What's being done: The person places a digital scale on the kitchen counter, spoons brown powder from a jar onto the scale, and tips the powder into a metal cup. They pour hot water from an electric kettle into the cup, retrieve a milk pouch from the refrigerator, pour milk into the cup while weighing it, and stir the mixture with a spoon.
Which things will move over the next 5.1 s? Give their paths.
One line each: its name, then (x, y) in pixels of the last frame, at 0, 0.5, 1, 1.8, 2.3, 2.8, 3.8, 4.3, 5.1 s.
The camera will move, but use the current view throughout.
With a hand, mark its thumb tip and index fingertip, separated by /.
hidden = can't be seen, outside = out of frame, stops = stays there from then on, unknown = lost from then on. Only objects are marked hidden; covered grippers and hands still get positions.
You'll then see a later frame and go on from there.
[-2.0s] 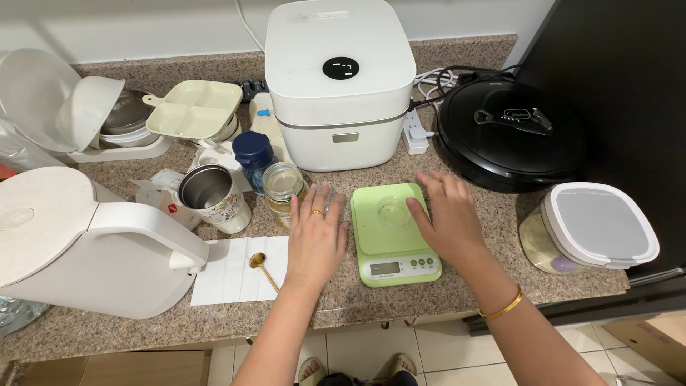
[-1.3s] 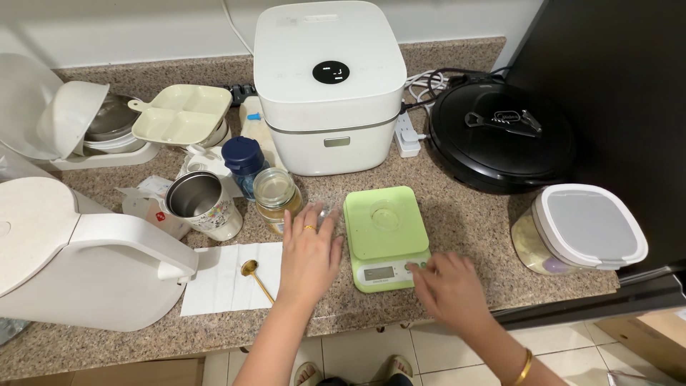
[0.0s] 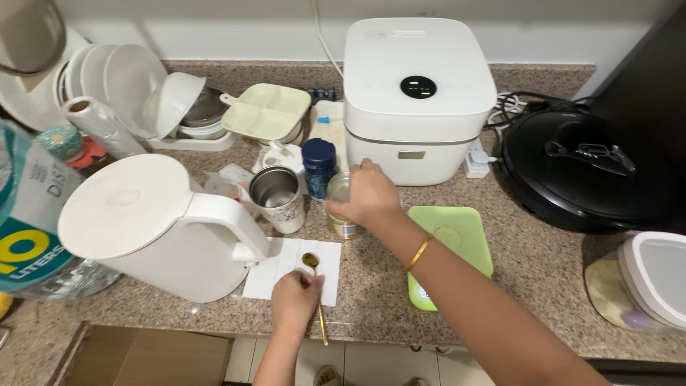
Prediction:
gold spoon: (317, 294) (313, 267) (314, 237) (419, 185) (409, 204) (439, 219) (496, 229) (473, 247) (500, 238)
glass jar of brown powder: (345, 218) (345, 218) (345, 218) (343, 212) (376, 215) (390, 222) (390, 226) (390, 225) (394, 229)
glass jar lid: (342, 189) (355, 196) (342, 270) (346, 261) stops
left hand: (322, 277)/(311, 288) (320, 256)/(310, 263) (313, 233)/(311, 235) (370, 231)/(315, 202) (384, 241)/(359, 193) (395, 253)/(376, 197) (398, 257)/(375, 203) stops
right hand: (325, 208)/(356, 176) (340, 211)/(366, 183) (332, 293)/(347, 254) (455, 191)/(434, 192) (416, 224)/(415, 222) (470, 218)/(449, 228) (541, 231)/(516, 239) (472, 266)/(473, 264) (526, 245)/(511, 251)

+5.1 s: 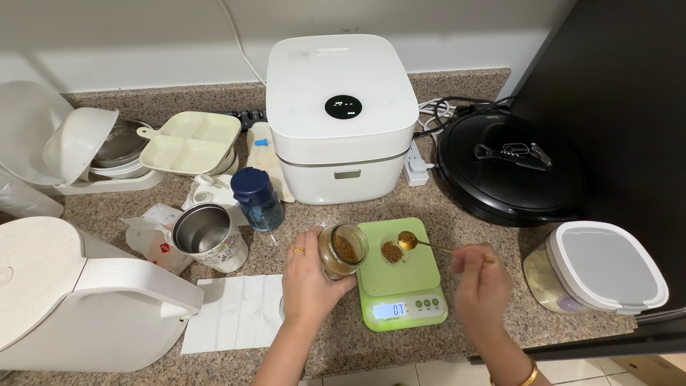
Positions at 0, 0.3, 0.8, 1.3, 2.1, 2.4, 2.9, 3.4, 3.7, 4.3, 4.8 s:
gold spoon: (442, 249) (441, 243) (389, 252) (410, 243) (421, 253) (425, 257) (437, 255) (398, 265) (397, 263) (413, 251) (442, 242)
glass jar of brown powder: (342, 251) (347, 252) (353, 253) (358, 254) (340, 252) (340, 254) (341, 254) (355, 261) (359, 261) (356, 259) (324, 245)
left hand: (352, 281)/(322, 228) (356, 284)/(327, 228) (359, 286)/(334, 230) (363, 287)/(339, 228) (350, 282)/(319, 231) (350, 283)/(320, 231) (351, 288)/(321, 232) (361, 294)/(338, 233) (364, 293)/(340, 235) (362, 291)/(338, 232) (339, 271)/(306, 228)
right hand: (468, 249)/(456, 256) (491, 244)/(469, 250) (407, 245)/(400, 255) (447, 228)/(428, 242) (433, 258)/(430, 261) (433, 270)/(432, 272) (453, 261)/(450, 266) (419, 269)/(414, 275) (421, 258)/(409, 267) (455, 239)/(435, 251) (472, 238)/(458, 246)

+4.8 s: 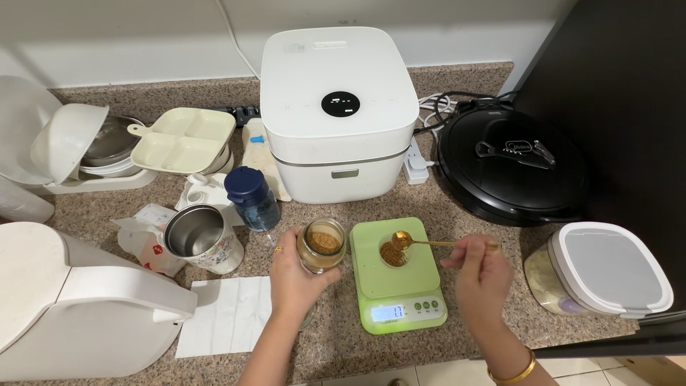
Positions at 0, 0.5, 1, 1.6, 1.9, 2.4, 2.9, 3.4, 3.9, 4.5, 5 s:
gold spoon: (442, 243) (430, 255) (397, 252) (410, 245) (414, 242) (437, 236) (450, 242) (444, 244) (441, 244) (453, 235) (450, 235)
glass jar of brown powder: (322, 247) (340, 250) (360, 252) (357, 253) (354, 253) (343, 253) (337, 250) (335, 249) (325, 238) (322, 233) (322, 233)
glass jar lid: (286, 310) (286, 310) (286, 310) (286, 310) (286, 310) (286, 310) (286, 310) (286, 310) (286, 310) (286, 310) (295, 265)
left hand: (337, 273)/(303, 230) (354, 278)/(325, 229) (363, 287)/(342, 226) (361, 288)/(340, 229) (361, 287)/(339, 226) (356, 283)/(327, 229) (348, 281)/(319, 224) (347, 280)/(318, 227) (342, 262)/(308, 222) (324, 309)/(292, 258) (321, 280)/(294, 238)
right hand: (472, 241)/(458, 248) (461, 266)/(451, 269) (418, 245)/(407, 255) (443, 239)/(426, 249) (452, 233)/(434, 244) (480, 226)/(461, 236) (486, 238)/(468, 245) (469, 242)/(457, 250) (467, 246)/(455, 252) (499, 229)/(478, 237) (496, 229)/(476, 235)

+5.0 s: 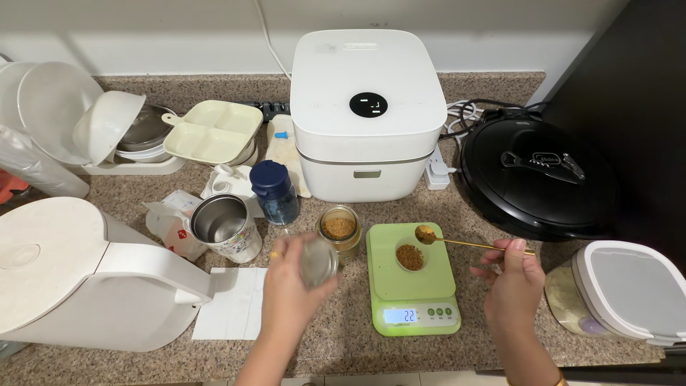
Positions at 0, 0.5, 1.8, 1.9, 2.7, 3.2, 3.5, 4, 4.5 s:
gold spoon: (469, 244) (475, 250) (323, 289) (318, 290) (320, 303) (305, 310) (295, 316) (308, 321) (308, 321)
glass jar lid: (317, 263) (349, 217) (342, 215) stops
small clear plastic cup: (411, 255) (411, 255) (411, 255) (411, 255) (411, 255) (411, 255) (411, 255) (410, 260) (487, 259)
white patterned metal cup: (226, 228) (226, 228) (226, 228) (226, 228) (238, 235) (243, 225) (255, 217) (336, 237) (432, 246)
left hand: (337, 280)/(313, 236) (358, 242)/(342, 194) (259, 294)/(256, 293) (260, 310)/(259, 309) (256, 236)/(230, 188) (247, 221)/(235, 184) (263, 245)/(245, 176) (345, 286)/(337, 187) (448, 277)/(441, 210)
right hand: (519, 242)/(497, 247) (524, 250)/(501, 255) (356, 280)/(343, 283) (349, 279)/(337, 284) (340, 299)/(342, 296) (323, 319)/(332, 316) (315, 329)/(326, 321) (391, 275)/(437, 239) (469, 270)/(512, 241)

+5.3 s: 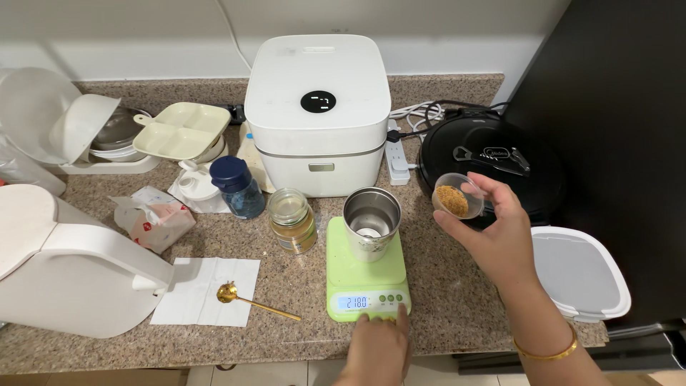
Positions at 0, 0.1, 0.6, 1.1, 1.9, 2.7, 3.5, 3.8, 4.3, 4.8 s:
gold spoon: (255, 305) (255, 305) (255, 305) (255, 305) (255, 305) (255, 305) (250, 299) (253, 295) (268, 268) (392, 196)
small clear plastic cup: (458, 197) (455, 197) (442, 200) (405, 192) (365, 205) (437, 211) hidden hidden hidden hidden
left hand: (402, 343)/(398, 309) (405, 347)/(396, 301) (398, 338)/(395, 299) (265, 294)/(252, 265) (208, 279)/(195, 255) (199, 293)/(188, 268) (133, 323)/(125, 312) (197, 332)/(194, 309) (206, 320)/(204, 303) (209, 291)/(205, 282)
right hand: (438, 217)/(471, 176) (437, 217)/(468, 177) (425, 222)/(448, 176) (395, 217)/(407, 168) (364, 206)/(339, 190) (418, 228)/(442, 194) (277, 299)/(281, 294) (262, 307)/(275, 301) (272, 283)/(285, 284) (414, 198)/(419, 196)

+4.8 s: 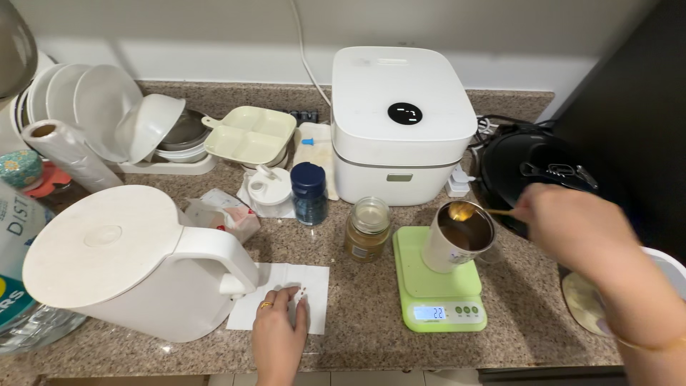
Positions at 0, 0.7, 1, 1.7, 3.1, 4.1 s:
gold spoon: (491, 211) (474, 214) (467, 216) stops
left hand: (301, 302)/(293, 293) (289, 320)/(282, 310) (286, 322)/(279, 311) (284, 314)/(277, 303) (230, 275)/(229, 274) (198, 280)/(205, 293)
right hand: (530, 215)/(530, 213) (453, 226)/(453, 217) (319, 287)/(320, 284) (327, 275)/(328, 266) (302, 289)/(304, 283) (458, 224)/(465, 228)

